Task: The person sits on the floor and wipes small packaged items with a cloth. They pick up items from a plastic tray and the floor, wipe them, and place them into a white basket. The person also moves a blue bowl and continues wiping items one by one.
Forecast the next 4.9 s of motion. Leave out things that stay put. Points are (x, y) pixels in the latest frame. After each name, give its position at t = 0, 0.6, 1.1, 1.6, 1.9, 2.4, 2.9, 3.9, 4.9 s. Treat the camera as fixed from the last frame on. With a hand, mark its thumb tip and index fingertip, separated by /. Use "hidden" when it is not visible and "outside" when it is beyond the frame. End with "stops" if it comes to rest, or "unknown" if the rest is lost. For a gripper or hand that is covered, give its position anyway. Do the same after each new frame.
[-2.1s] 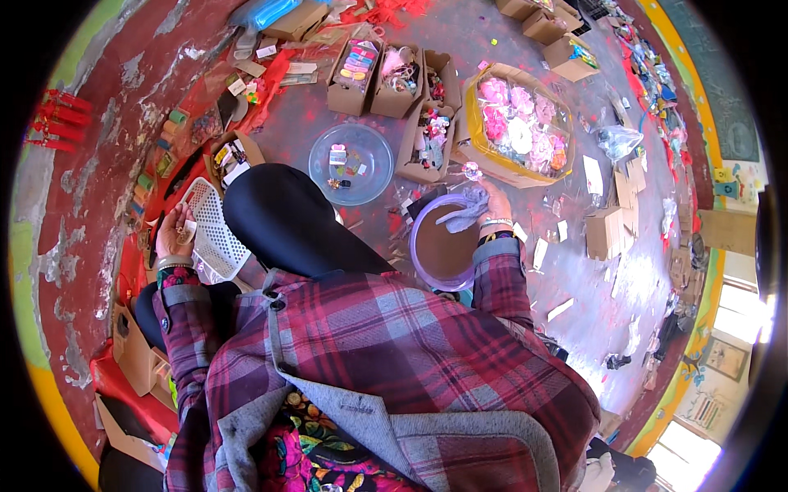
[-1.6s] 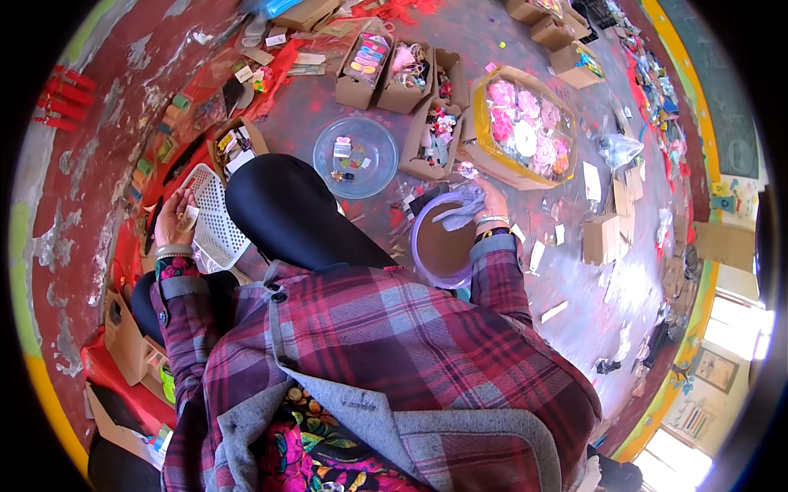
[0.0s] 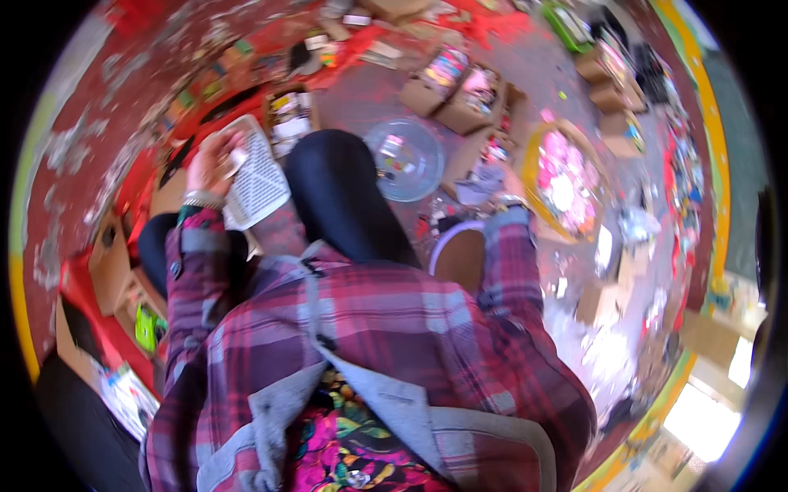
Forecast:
purple cloth: (478, 186) (244, 101) (213, 152) (230, 145) (230, 115) (230, 142) (226, 141) (269, 130) (278, 133)
white card with metallic hair ornament: (235, 160) (217, 141) (198, 145) (209, 140) (210, 135) (208, 142) (210, 144) (235, 88) (233, 113)
left hand: (218, 136)/(230, 131) (195, 151)/(198, 102) (187, 151)/(189, 103) (196, 141)/(196, 102) (192, 144)/(193, 104) (192, 151)/(193, 105) (195, 149)/(195, 104) (199, 120)/(210, 106) (215, 130)/(214, 103)
right hand: (495, 160)/(488, 162) (239, 68)/(239, 51) (206, 125)/(200, 117) (221, 98)/(215, 101) (218, 96)/(219, 80) (226, 137)/(208, 120) (222, 127)/(214, 121) (252, 90)/(250, 89) (254, 99)/(253, 96)

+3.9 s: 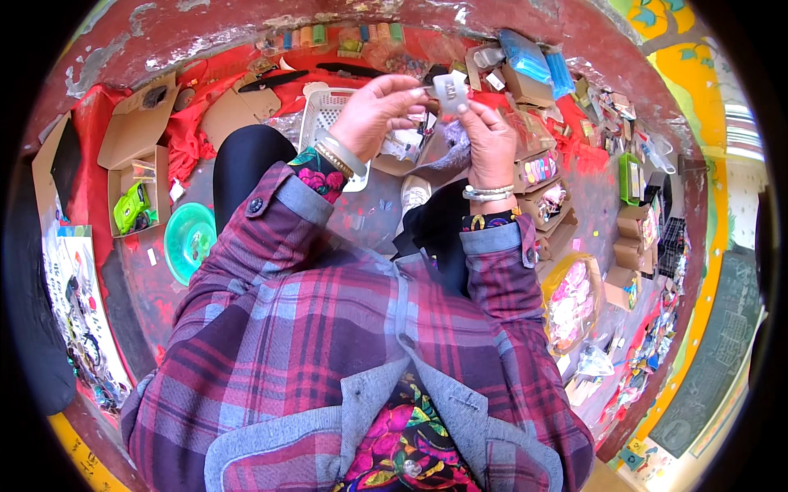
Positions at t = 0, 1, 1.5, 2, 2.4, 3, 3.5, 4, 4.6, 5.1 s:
purple cloth: (451, 148) (457, 156) (489, 145) (468, 136) (480, 140) (408, 137) (403, 138) (404, 142) (410, 146) (390, 93)
white card with metallic hair ornament: (451, 91) (439, 111) (466, 110) hidden hidden hidden hidden hidden hidden hidden
left hand: (413, 89)/(419, 83) (424, 112)/(432, 87) (349, 64)/(363, 56) (332, 66)/(349, 57) (326, 67)/(341, 58) (246, 58)/(262, 43) (256, 59)/(274, 45) (262, 61)/(280, 46) (253, 62)/(269, 48) (333, 76)/(354, 75)
right hand: (465, 108)/(459, 103) (462, 116)/(458, 111) (479, 115)/(475, 116) (457, 115)/(459, 114) (469, 116)/(467, 116) (403, 125)/(411, 107) (412, 119)/(412, 115) (414, 124)/(414, 112) (413, 133)/(414, 116) (400, 68)/(390, 55)

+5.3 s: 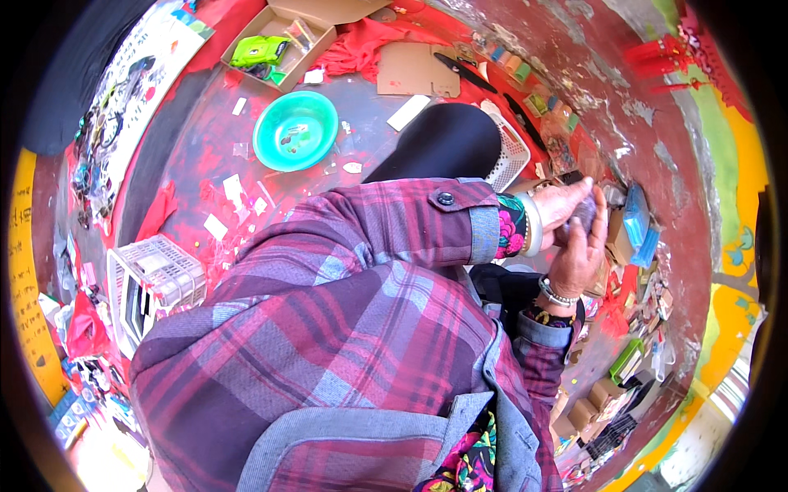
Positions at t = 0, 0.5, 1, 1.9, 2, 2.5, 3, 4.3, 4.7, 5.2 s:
purple cloth: (580, 216) (583, 251) (562, 420) (466, 397) (497, 389) (493, 332) (489, 290) (585, 277) (612, 295) (637, 267)
card of pastel hair clips: hidden hidden (522, 284) (522, 284) (522, 284) (522, 284) (512, 282) (616, 238) (616, 230) (605, 219)
left hand: (587, 179)/(597, 199) (588, 230)/(588, 235) (603, 176)/(605, 178) (571, 176)/(567, 182) (572, 178)/(568, 185) (559, 165)/(556, 172) (547, 176)/(543, 183) (607, 217)/(615, 225) (608, 205)/(614, 209) (602, 212)/(607, 207)
right hand: (580, 219)/(598, 191) (593, 274)/(596, 256) (584, 433)/(584, 421) (491, 407)/(490, 400) (515, 401)/(515, 392) (520, 320)/(520, 320) (509, 283)/(510, 286) (621, 273)/(618, 268) (655, 305)/(649, 286) (662, 288)/(663, 267)

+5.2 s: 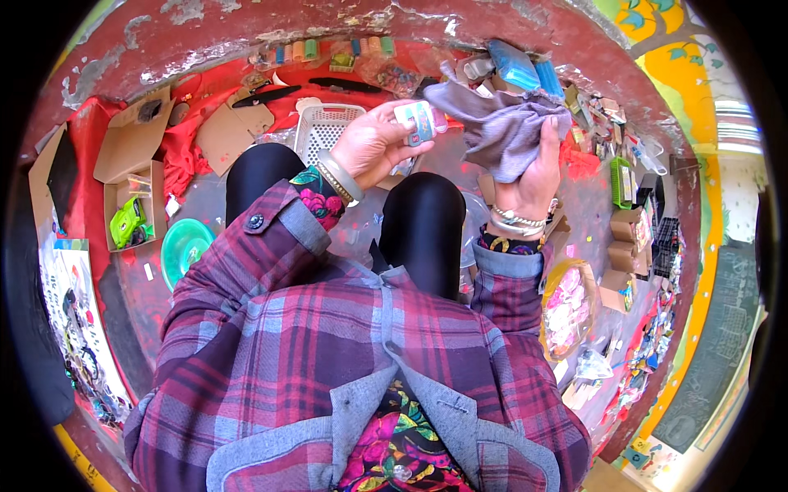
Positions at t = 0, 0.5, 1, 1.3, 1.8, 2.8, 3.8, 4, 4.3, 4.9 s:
purple cloth: (502, 128) (409, 144) (470, 140) (463, 156) (453, 159) (489, 246) (453, 251) (447, 252) (462, 256) (517, 211)
card of pastel hair clips: (417, 122) (422, 126) (426, 130) (425, 113) (424, 139) (398, 152) (398, 152) (398, 152) (398, 152) hidden
gold flower hair clip: hidden hidden hidden hidden hidden hidden hidden (448, 234) (467, 239) (525, 172)
left hand: (411, 119)/(422, 104) (409, 152)/(428, 140) (409, 126)/(429, 116) (409, 108)/(424, 98) (363, 93)/(380, 86) (366, 106)/(382, 105) (364, 121)/(374, 123) (368, 121)/(380, 124) (367, 126)/(379, 126) (406, 122)/(424, 131)
right hand: (552, 123)/(534, 102) (401, 155)/(409, 118) (481, 119)/(477, 100) (452, 115)/(446, 111) (439, 138)/(439, 141) (479, 222)/(476, 221) (433, 227)/(438, 230) (447, 235)/(451, 241) (467, 238)/(464, 241) (522, 179)/(515, 170)

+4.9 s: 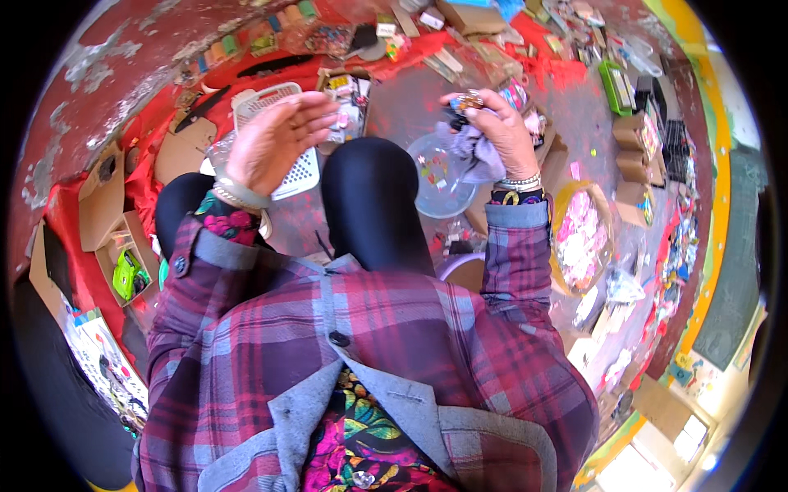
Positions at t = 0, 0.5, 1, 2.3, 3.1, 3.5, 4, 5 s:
purple cloth: (475, 153) (292, 139) (329, 119) (330, 122) (321, 120) (321, 123) (329, 114) (328, 117)
gold flower hair clip: (469, 101) (238, 109) (278, 84) (286, 88) (278, 89) (284, 82) (297, 63) (291, 69)
blue flower hair clip: (457, 108) (248, 133) (264, 130) (267, 131) (263, 133) (263, 126) (255, 99) (240, 102)
left hand: (291, 98)/(324, 96) (233, 83)/(260, 83) (259, 89)/(280, 82) (268, 97)/(276, 94) (266, 95)/(273, 88) (248, 91)/(269, 89) (234, 95)/(258, 76) (220, 87)/(244, 76)
right hand: (469, 110)/(459, 101) (252, 102)/(252, 98) (298, 77)/(293, 80) (298, 74)/(294, 78) (286, 88)/(287, 85) (295, 77)/(294, 74) (308, 62)/(303, 63) (308, 62)/(300, 67)

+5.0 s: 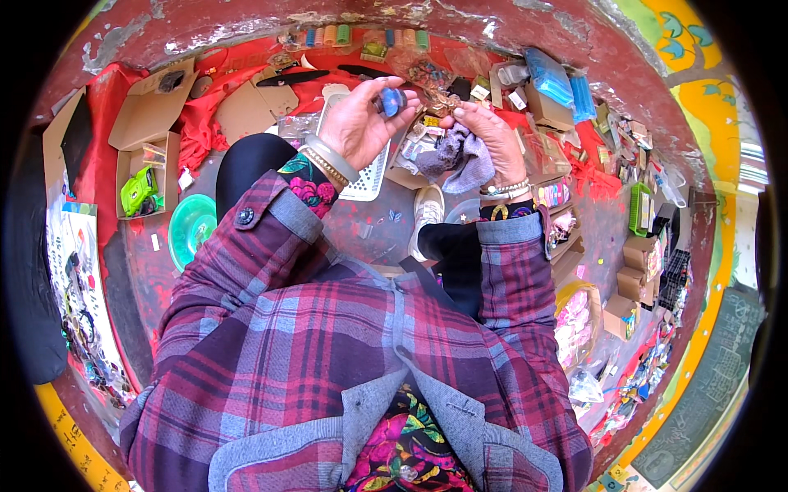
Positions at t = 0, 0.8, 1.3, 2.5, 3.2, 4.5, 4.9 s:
purple cloth: (458, 157) (453, 155) (446, 164) (437, 143) (452, 138) (438, 129) (424, 141)
gold flower hair clip: (448, 103) (433, 108) (412, 122) hidden (393, 134) hidden hidden
blue flower hair clip: (389, 101) (393, 87) (401, 92) (426, 129) (418, 116) (423, 105) (416, 99)
left hand: (384, 79)/(401, 82) (384, 84)/(402, 83) (393, 88)/(410, 90) (428, 141)/(433, 138) (402, 102)/(422, 121) (424, 115)/(431, 97) (413, 103)/(414, 85)
right hand: (466, 107)/(454, 106) (451, 115)/(445, 103) (441, 122)/(433, 112) (450, 111)/(453, 101) (446, 127)/(444, 90) (446, 113)/(450, 100) (437, 121)/(439, 109)

